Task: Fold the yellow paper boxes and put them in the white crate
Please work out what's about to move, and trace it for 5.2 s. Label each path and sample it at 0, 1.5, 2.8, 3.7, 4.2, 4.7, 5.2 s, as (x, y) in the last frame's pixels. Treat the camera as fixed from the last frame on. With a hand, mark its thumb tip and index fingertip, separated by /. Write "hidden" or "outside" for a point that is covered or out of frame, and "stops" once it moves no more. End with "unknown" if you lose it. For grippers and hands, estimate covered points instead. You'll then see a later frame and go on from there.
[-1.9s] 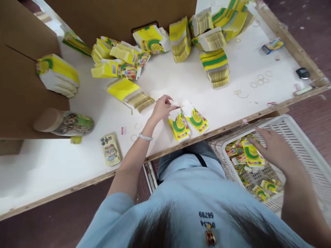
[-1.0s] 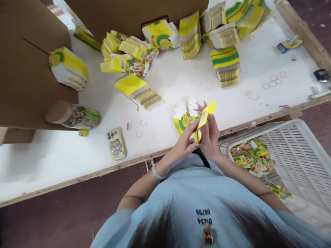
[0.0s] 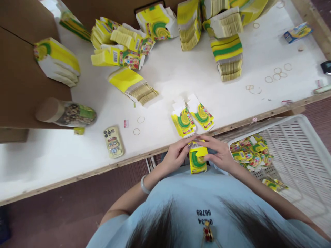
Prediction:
yellow paper box: (184, 120) (194, 119) (201, 156) (255, 152) hidden hidden hidden
yellow paper box: hidden hidden (185, 119) (184, 120) (190, 117) (200, 121) (197, 152)
left hand: (190, 148)/(197, 137) (188, 129)/(189, 107) (192, 147)/(200, 140) (183, 101)/(177, 100) (180, 107)/(184, 106) (198, 140)/(199, 119) (192, 149)/(189, 131)
right hand: (200, 158)/(195, 143) (196, 122)/(195, 111) (203, 154)/(200, 139) (255, 144)/(253, 134) (184, 118)/(188, 104) (206, 125)/(197, 115) (204, 141)/(199, 139)

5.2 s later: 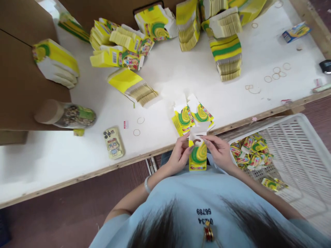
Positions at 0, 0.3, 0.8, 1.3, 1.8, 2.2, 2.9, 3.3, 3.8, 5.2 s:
yellow paper box: (198, 152) (200, 152) (201, 159) (201, 157) hidden hidden hidden hidden hidden hidden
yellow paper box: (185, 117) (185, 117) (185, 117) (185, 117) (185, 117) (190, 115) (195, 127) (196, 150) (195, 157) hidden
left hand: (192, 149)/(189, 131) (196, 152)/(192, 136) (192, 155)/(200, 143) (193, 150)/(201, 139) (185, 100)/(180, 98) (180, 102)/(178, 114) (190, 131)/(195, 124) (191, 151)/(191, 139) (188, 148)/(195, 137) (179, 100)/(184, 98)
right hand: (204, 141)/(199, 139) (207, 143)/(201, 144) (207, 168)/(202, 148) (201, 156)/(195, 143) (259, 137)/(263, 127) (188, 116)/(193, 100) (202, 120)/(202, 116) (200, 142)/(196, 143) (197, 160)/(193, 142) (194, 115)/(200, 98)

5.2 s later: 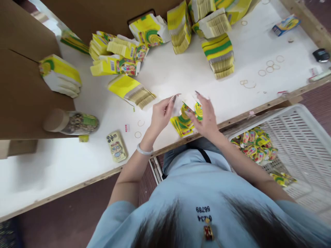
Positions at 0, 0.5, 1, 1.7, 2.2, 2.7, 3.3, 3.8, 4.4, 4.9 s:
yellow paper box: (185, 114) (205, 119) (192, 136) (197, 153) (199, 153) hidden hidden hidden hidden hidden
yellow paper box: hidden hidden hidden (184, 118) (184, 118) (185, 117) (191, 114) (194, 123) (195, 147) (196, 152)
left hand: (175, 100)/(180, 98) (197, 141)/(193, 110) (185, 137)/(179, 122) (189, 144)/(195, 135) (189, 142)/(198, 133) (181, 99)/(177, 101) (186, 128)/(183, 103) (189, 129)/(193, 123) (186, 143)/(186, 130) (189, 143)/(192, 131)
right hand: (190, 114)/(195, 96) (198, 121)/(190, 105) (197, 133)/(194, 125) (197, 153)/(191, 136) (203, 145)/(194, 138) (247, 130)/(250, 118) (195, 118)/(192, 106) (198, 120)/(201, 114) (201, 139)/(197, 132) (195, 151)/(191, 139)

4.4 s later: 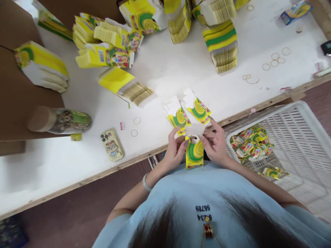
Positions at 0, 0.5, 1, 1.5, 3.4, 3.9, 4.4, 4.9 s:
yellow paper box: (179, 116) (179, 116) (179, 116) (181, 115) (199, 152) (200, 150) (246, 140) hidden
yellow paper box: hidden hidden hidden hidden (180, 117) (180, 117) (180, 119) (191, 115)
left hand: (185, 144)/(185, 129) (188, 143)/(191, 130) (187, 136)/(194, 127) (174, 96)/(171, 100) (189, 145)/(193, 129) (193, 145)/(197, 133) (177, 103)/(171, 95) (178, 100)/(169, 111)
right hand: (201, 139)/(197, 132) (194, 152)/(190, 139) (208, 141)/(200, 136) (245, 126)/(244, 114) (203, 145)/(198, 138) (201, 149)/(196, 136) (250, 128)/(243, 125) (185, 120)/(187, 103)

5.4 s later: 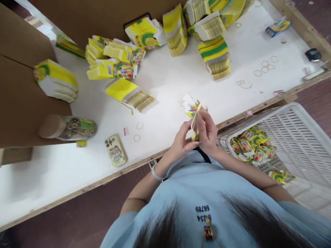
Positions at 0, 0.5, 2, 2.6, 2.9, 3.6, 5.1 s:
yellow paper box: (196, 124) (194, 142) (216, 143) hidden hidden hidden hidden
yellow paper box: (193, 108) (193, 108) (193, 108) (207, 116) (213, 129) (206, 160) (215, 172)
left hand: (198, 144)/(198, 121) (190, 142)/(179, 125) (189, 119)/(189, 110) (198, 104)/(190, 104) (207, 144)/(197, 113) (197, 159)/(190, 140) (201, 157)/(198, 142)
right hand: (199, 123)/(192, 113) (198, 137)/(199, 128) (221, 132)/(214, 129) (202, 118)/(204, 99) (207, 125)/(201, 113) (212, 153)/(211, 137) (225, 156)/(215, 146)

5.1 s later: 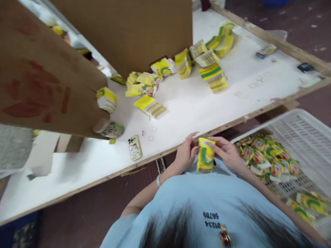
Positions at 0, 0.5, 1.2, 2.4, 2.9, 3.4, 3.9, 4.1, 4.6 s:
stack of flat yellow boxes: (150, 106) (150, 106) (159, 114) (176, 108) (174, 108) (171, 110) (173, 113) (173, 113) (176, 115)
left hand: (196, 145)/(195, 134) (154, 123)/(152, 119) (141, 127)/(133, 122) (171, 105)/(166, 105) (172, 109)/(161, 104) (172, 111)/(160, 107) (172, 111)/(162, 109) (172, 111)/(164, 109) (172, 111)/(169, 112)
right hand: (214, 142)/(209, 138) (191, 116)/(202, 103) (161, 120)/(153, 101) (180, 96)/(181, 93) (174, 95)/(169, 81) (177, 100)/(172, 96) (179, 110)/(174, 111) (177, 105)/(173, 105) (176, 101)/(175, 104)

